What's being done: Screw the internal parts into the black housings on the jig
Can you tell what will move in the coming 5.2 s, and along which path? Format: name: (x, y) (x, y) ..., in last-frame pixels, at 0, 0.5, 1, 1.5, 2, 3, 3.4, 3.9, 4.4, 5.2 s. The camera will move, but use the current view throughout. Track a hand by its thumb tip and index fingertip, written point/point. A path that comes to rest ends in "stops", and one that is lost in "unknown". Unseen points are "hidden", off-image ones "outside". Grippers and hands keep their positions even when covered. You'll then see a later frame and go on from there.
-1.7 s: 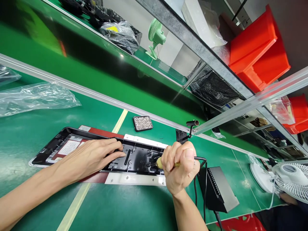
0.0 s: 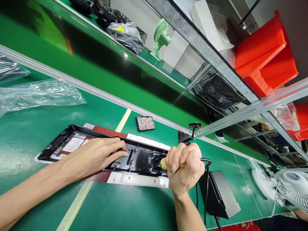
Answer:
right hand: (195, 145)/(183, 166) (194, 144)/(183, 166) (191, 144)/(181, 165) (192, 144)/(180, 165) (191, 143)/(180, 165) (192, 144)/(181, 165) (192, 145)/(181, 165) (192, 145)/(181, 166) (192, 144)/(180, 164) (188, 144)/(183, 162)

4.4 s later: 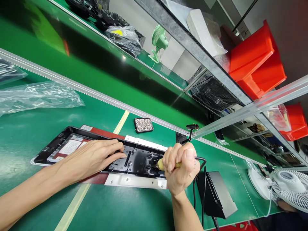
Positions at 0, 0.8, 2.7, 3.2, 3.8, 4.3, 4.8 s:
yellow-handled corded electric tool: (162, 164) (163, 163) (170, 151) (167, 149) (168, 148) (172, 147) (176, 140)
left hand: (124, 153)/(119, 156) (124, 154)/(118, 156) (123, 154)/(119, 156) (123, 153)/(119, 157) (124, 154)/(119, 156) (150, 137)/(144, 137) (188, 124)/(183, 135)
right hand: (188, 145)/(177, 164) (185, 144)/(179, 162) (200, 130)/(187, 147) (193, 128)/(183, 145) (186, 126)/(174, 142) (180, 125)/(165, 139) (180, 126)/(170, 113)

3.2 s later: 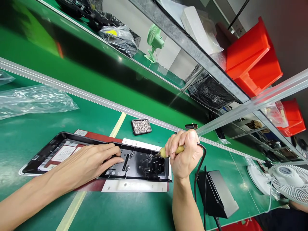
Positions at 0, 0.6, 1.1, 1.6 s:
yellow-handled corded electric tool: (165, 152) (166, 150) (170, 149) (175, 142)
left hand: (120, 157)/(116, 161) (121, 158)/(116, 161) (147, 140)/(141, 140) (186, 126)/(182, 136)
right hand: (192, 129)/(181, 147) (184, 127)/(173, 144) (177, 126)/(163, 142) (178, 127)/(167, 115)

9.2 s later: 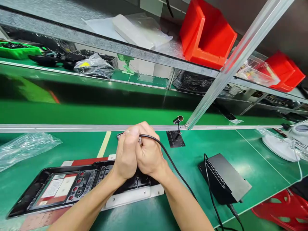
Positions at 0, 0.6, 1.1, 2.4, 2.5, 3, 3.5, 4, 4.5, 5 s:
right hand: (129, 133)/(126, 138) (130, 132)/(126, 139) (131, 132)/(126, 138) (129, 133)/(119, 136) (129, 133)/(118, 136) (130, 133)/(119, 136) (126, 134)/(117, 136) stops

